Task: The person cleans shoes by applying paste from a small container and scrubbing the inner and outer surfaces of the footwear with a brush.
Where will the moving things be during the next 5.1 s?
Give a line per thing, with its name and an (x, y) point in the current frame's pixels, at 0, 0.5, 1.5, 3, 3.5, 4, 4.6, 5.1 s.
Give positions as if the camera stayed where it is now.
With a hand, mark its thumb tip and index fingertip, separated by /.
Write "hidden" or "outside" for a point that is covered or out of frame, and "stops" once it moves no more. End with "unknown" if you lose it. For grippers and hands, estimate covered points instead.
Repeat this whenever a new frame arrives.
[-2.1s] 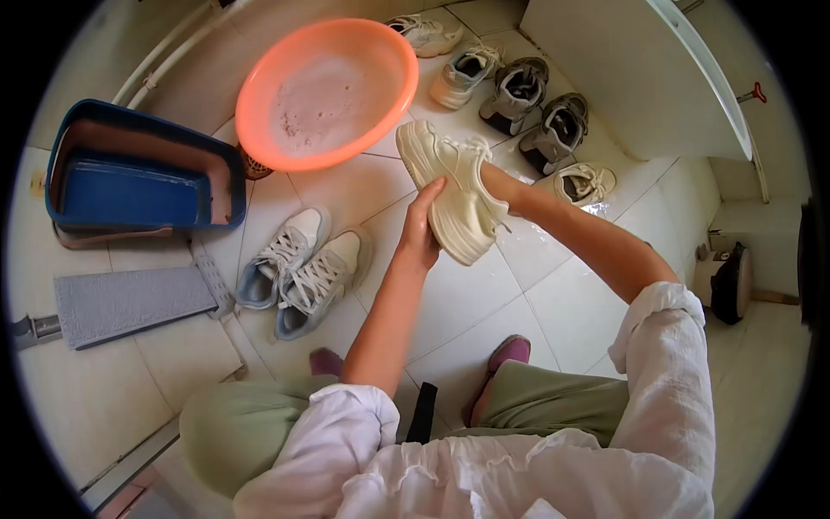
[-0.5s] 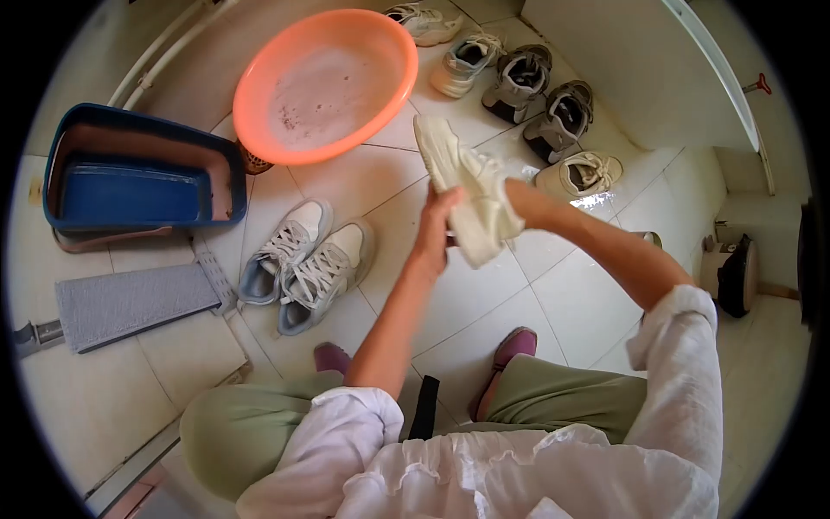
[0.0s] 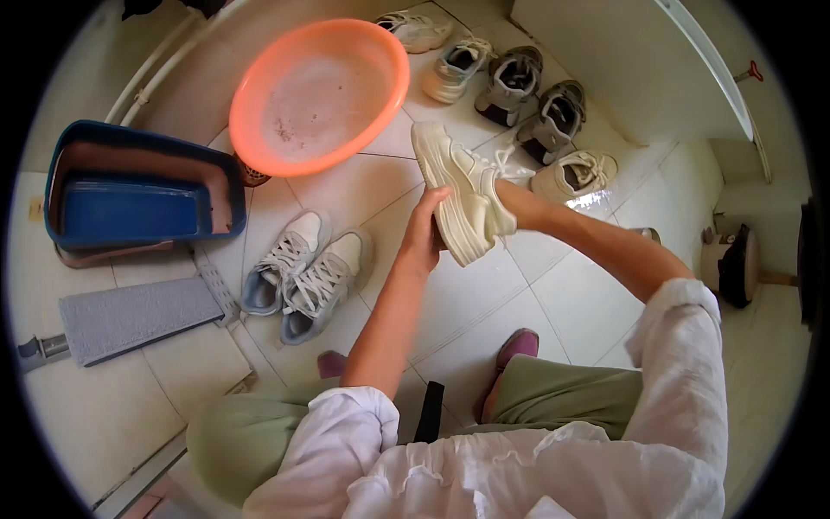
cream platform sneaker: (460, 192) (462, 189) (469, 194) (454, 187) (446, 189) (434, 160) (461, 167) (444, 164)
left hand: (442, 186)/(459, 188) (443, 189)/(465, 189) (458, 196)/(475, 194) (431, 184)/(453, 184) (420, 201)/(445, 190) (420, 177)/(434, 164) (447, 181)/(455, 168) (430, 185)/(444, 171)
right hand: (469, 208)/(461, 185) (461, 199)/(457, 190) (470, 199)/(468, 194) (498, 221)/(480, 192) (524, 236)/(501, 194) (513, 218)/(495, 199) (523, 200)/(504, 184) (508, 198)/(484, 199)

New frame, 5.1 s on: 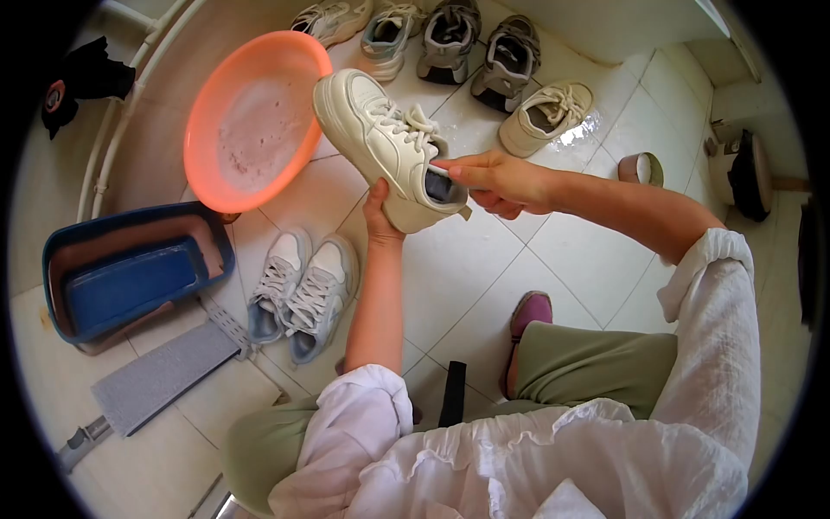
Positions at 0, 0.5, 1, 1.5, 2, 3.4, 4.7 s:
cream platform sneaker: (388, 149) (387, 149) (392, 156) (394, 163) (391, 151) (421, 160) (388, 142)
gray shoe brush with black bristles: (444, 175) (452, 199) (450, 201) (439, 196) (450, 200) (462, 176) hidden
left hand: (376, 177)/(393, 155) (383, 181)/(384, 150) (375, 183)/(391, 158) (369, 182)/(394, 161) (373, 169)/(392, 148) (424, 167)/(420, 159) (406, 150)/(402, 147)
right hand: (453, 170)/(433, 176) (461, 194)/(446, 195) (460, 201)/(434, 197) (477, 203)/(460, 193) (466, 199)/(453, 192) (497, 198)/(475, 178) (423, 182)/(420, 179)

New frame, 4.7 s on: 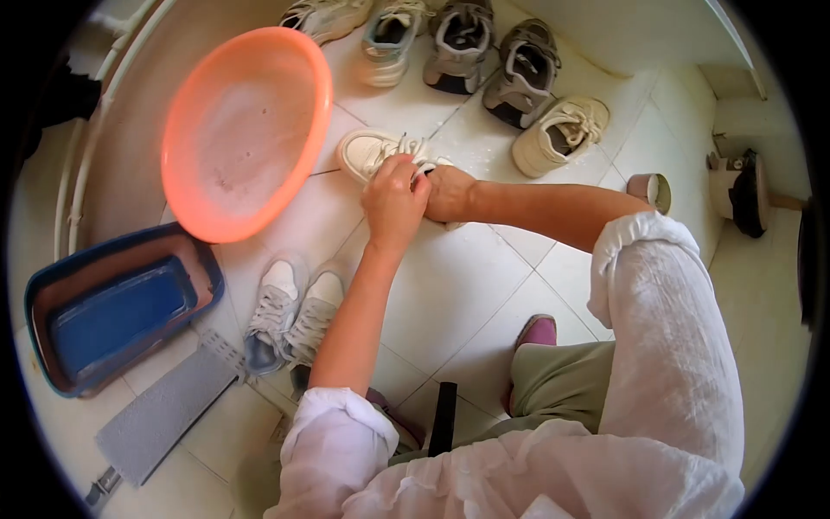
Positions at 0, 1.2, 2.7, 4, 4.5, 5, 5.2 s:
cream platform sneaker: (397, 166) (389, 180) (385, 185) (405, 186) (417, 188) stops
gray shoe brush with black bristles: hidden hidden hidden (447, 182) (456, 202) (483, 200) (520, 175)
left hand: (418, 177)/(413, 172) (412, 176)/(408, 170) (422, 191)/(413, 182) (367, 203)/(358, 154) (372, 206)/(365, 158) (357, 185)/(344, 162) (473, 194)/(468, 185)
right hand: (432, 207)/(428, 202) (438, 201)/(431, 195) (444, 202)/(436, 193) (461, 196)/(458, 193) (492, 209)/(477, 188) (515, 205)/(493, 183) (547, 180)/(527, 160)

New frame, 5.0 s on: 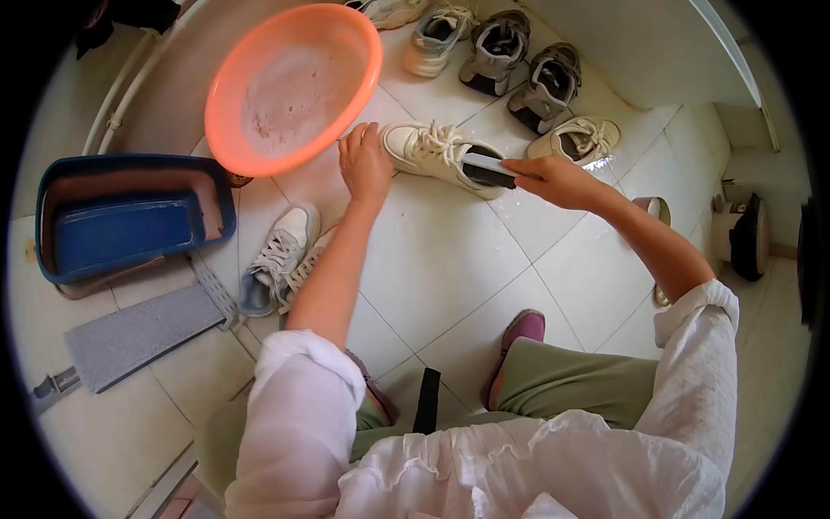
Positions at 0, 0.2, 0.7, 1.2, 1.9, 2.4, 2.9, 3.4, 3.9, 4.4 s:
cream platform sneaker: (441, 157) (441, 157) (426, 153) (415, 155) (423, 162) (423, 161) (420, 167) (421, 166) (411, 171) (411, 163)
gray shoe brush with black bristles: (495, 169) (529, 154) (475, 123) (422, 130) (418, 154) (435, 127) (481, 154) (481, 154) (481, 154) hidden
left hand: (386, 150)/(380, 127) (487, 170)/(483, 164) (441, 151)/(441, 146) (413, 156)/(430, 146) (416, 172)/(429, 157) (417, 167)/(430, 151) (417, 169)/(446, 164) (421, 190)/(421, 202) (374, 172)/(414, 153) (375, 164)/(418, 147)
right hand: (522, 183)/(506, 164) (553, 165)/(538, 149) (498, 131)/(484, 122) (440, 161)/(422, 130) (447, 168)/(434, 144) (457, 147)/(447, 118) (468, 222)/(439, 209) (427, 211)/(422, 200) (390, 180)/(384, 164) (390, 149)/(389, 145)

